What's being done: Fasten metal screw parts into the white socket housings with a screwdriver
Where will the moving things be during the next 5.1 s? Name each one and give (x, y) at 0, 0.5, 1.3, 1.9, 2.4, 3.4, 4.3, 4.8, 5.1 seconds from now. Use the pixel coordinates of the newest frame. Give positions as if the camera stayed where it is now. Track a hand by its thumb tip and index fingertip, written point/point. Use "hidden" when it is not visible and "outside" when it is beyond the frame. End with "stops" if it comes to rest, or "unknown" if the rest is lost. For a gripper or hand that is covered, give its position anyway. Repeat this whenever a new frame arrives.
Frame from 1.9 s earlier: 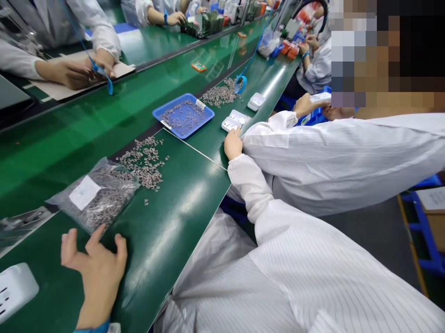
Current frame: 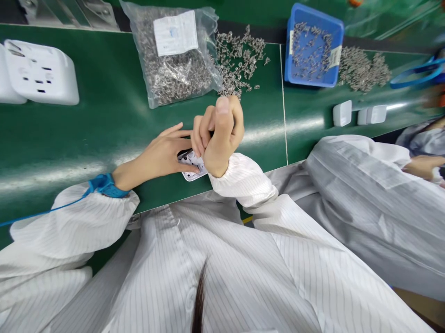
white socket housing: (193, 166) (190, 167) (174, 146) (108, 104) (66, 66) (70, 69) stops
black-handled screwdriver: hidden hidden (215, 166) (201, 156) stops
handful of small metal screw parts: hidden hidden hidden hidden (230, 89) (181, 112) (172, 117) (168, 115) (168, 113)
left hand: (200, 165)/(199, 149) (199, 163)/(199, 150) (180, 151)/(175, 134) (132, 113)/(82, 102) (140, 104)/(125, 80) (188, 107)/(185, 98) (192, 118)/(189, 110) (182, 109)/(179, 103) (183, 109)/(184, 103)
right hand: (216, 98)/(215, 127) (213, 103)/(206, 130) (211, 163)/(213, 167) (222, 106)/(218, 106) (221, 100)/(229, 83) (185, 113)/(176, 97) (185, 104)/(192, 125) (186, 113)/(191, 117) (189, 113)/(193, 117)

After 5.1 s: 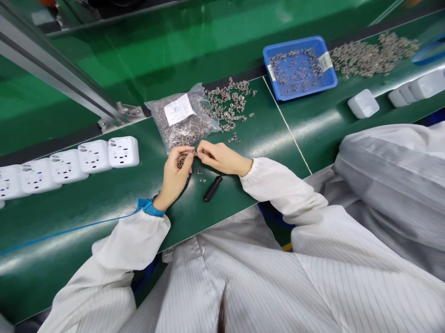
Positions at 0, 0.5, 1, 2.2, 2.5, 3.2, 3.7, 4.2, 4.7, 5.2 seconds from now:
right hand: (198, 156)/(202, 157) (199, 150)/(199, 155) (197, 150)/(202, 162) (209, 140)/(207, 148) (200, 144)/(204, 152) (196, 151)/(200, 152) (196, 148)/(201, 157) (196, 153)/(201, 156) (197, 156)/(199, 157) (195, 158)/(198, 154)

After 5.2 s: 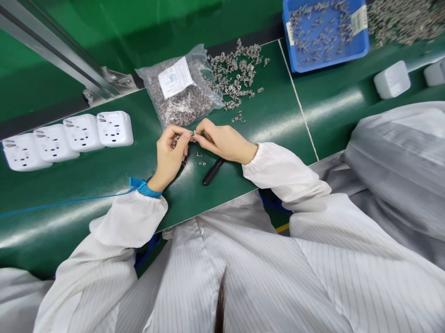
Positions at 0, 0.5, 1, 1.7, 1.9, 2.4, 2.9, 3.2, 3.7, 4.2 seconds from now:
handful of small metal screw parts: (176, 142) (176, 141) (177, 141) (176, 141) (176, 142) (177, 143) (179, 146) (181, 151) (177, 148) (178, 147)
left hand: (190, 132)/(189, 138) (191, 131)/(190, 138) (189, 130)/(188, 138) (189, 130)/(189, 135) (190, 131)/(190, 136) (190, 132)/(189, 138) (190, 135)/(188, 141) (183, 130)/(182, 141) (182, 143)/(172, 135) (191, 147)/(176, 131)
right hand: (194, 138)/(198, 134) (196, 137)/(195, 130) (202, 128)/(201, 127) (195, 138)/(192, 133) (191, 139)/(193, 133) (190, 135)/(195, 137) (193, 123)/(202, 132) (201, 115)/(211, 124) (205, 124)/(196, 118) (194, 137)/(188, 131)

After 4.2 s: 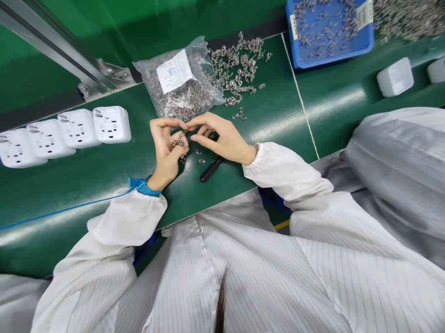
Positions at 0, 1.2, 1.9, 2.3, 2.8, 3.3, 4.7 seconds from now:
left hand: (191, 145)/(175, 128) (174, 137)/(169, 124) (180, 133)/(174, 139) (193, 134)/(190, 132) (192, 130)/(187, 130) (192, 131)/(182, 131) (183, 140)/(176, 131)
right hand: (194, 135)/(187, 128) (189, 152)/(189, 136) (197, 150)/(194, 149) (196, 133)/(193, 130) (199, 130)/(190, 122) (195, 132)/(190, 126) (190, 140)/(192, 139)

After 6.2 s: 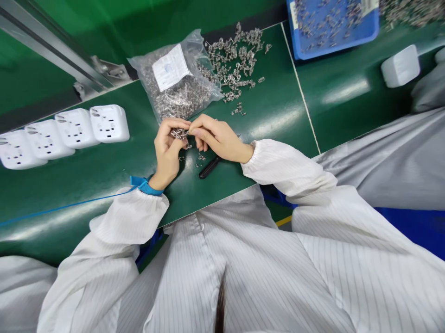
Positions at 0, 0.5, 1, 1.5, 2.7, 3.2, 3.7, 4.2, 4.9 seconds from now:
handful of small metal screw parts: (179, 134) (177, 136) (175, 134) (174, 134) (181, 138) (186, 140) (184, 139) (185, 138) (181, 135)
right hand: (193, 129)/(192, 135) (196, 125)/(190, 127) (198, 123)/(193, 126) (195, 122)/(195, 126) (196, 122)/(193, 125) (194, 125)/(191, 132) (196, 125)/(190, 129) (195, 129)/(191, 132) (197, 134)/(184, 130)

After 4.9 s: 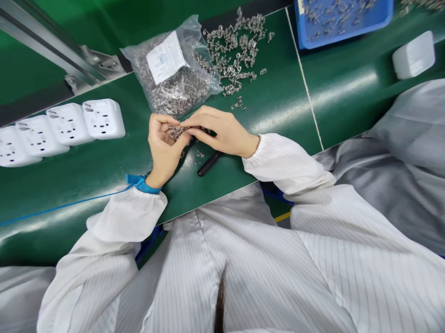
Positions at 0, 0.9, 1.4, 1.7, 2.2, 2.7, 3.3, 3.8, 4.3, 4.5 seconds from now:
handful of small metal screw parts: (177, 131) (181, 124) (185, 124) (190, 123) (192, 126) (213, 103) (215, 117) (210, 127) (207, 128) (202, 130)
left hand: (194, 132)/(176, 127) (189, 134)/(175, 120) (192, 135)/(180, 117) (196, 139)/(178, 119) (191, 133)/(178, 121) (183, 142)/(177, 124) (188, 140)/(176, 130) (188, 136)/(179, 126) stops
right hand: (194, 131)/(181, 126) (194, 121)/(187, 118) (190, 123)/(191, 121) (198, 116)/(197, 116) (190, 124)/(186, 119) (214, 92)/(207, 98) (204, 89)/(203, 111) (184, 131)/(197, 130) (189, 126)/(199, 130) (191, 119)/(200, 126)

